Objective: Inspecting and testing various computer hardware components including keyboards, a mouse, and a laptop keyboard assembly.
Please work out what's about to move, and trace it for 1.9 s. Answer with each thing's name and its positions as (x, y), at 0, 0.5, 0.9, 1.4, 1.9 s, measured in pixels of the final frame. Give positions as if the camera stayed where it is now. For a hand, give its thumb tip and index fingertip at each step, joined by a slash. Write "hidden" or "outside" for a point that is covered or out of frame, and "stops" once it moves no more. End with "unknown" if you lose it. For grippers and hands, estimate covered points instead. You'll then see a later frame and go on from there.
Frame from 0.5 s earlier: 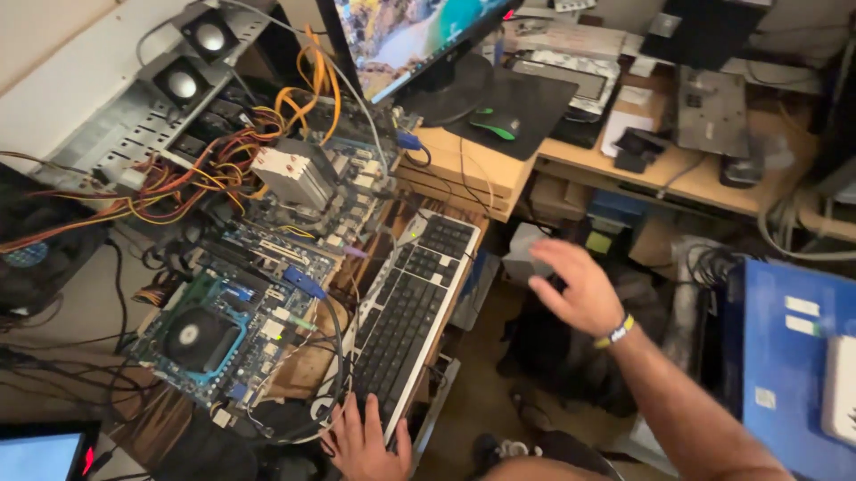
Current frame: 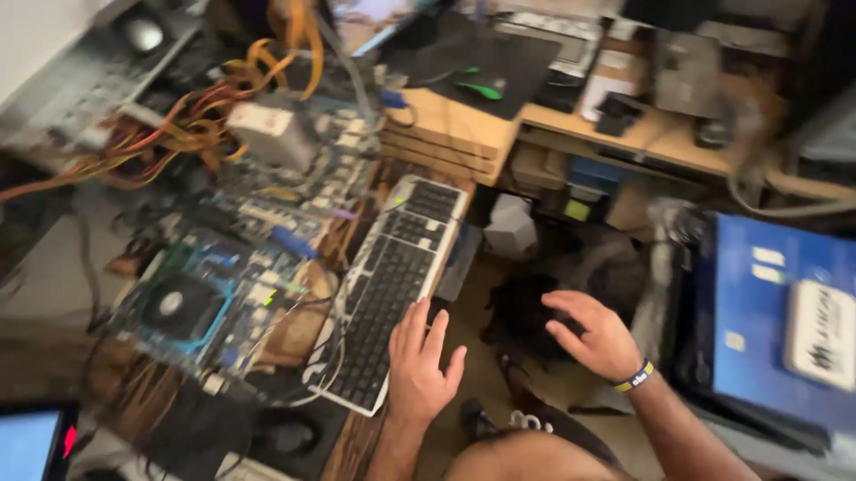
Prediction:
left hand: (460, 346)/(445, 316) (486, 341)/(474, 308) (522, 336)/(505, 298) unknown
right hand: (552, 326)/(546, 301) (593, 363)/(589, 344) (637, 362)/(625, 339) (678, 360)/(662, 341) (691, 354)/(676, 337)

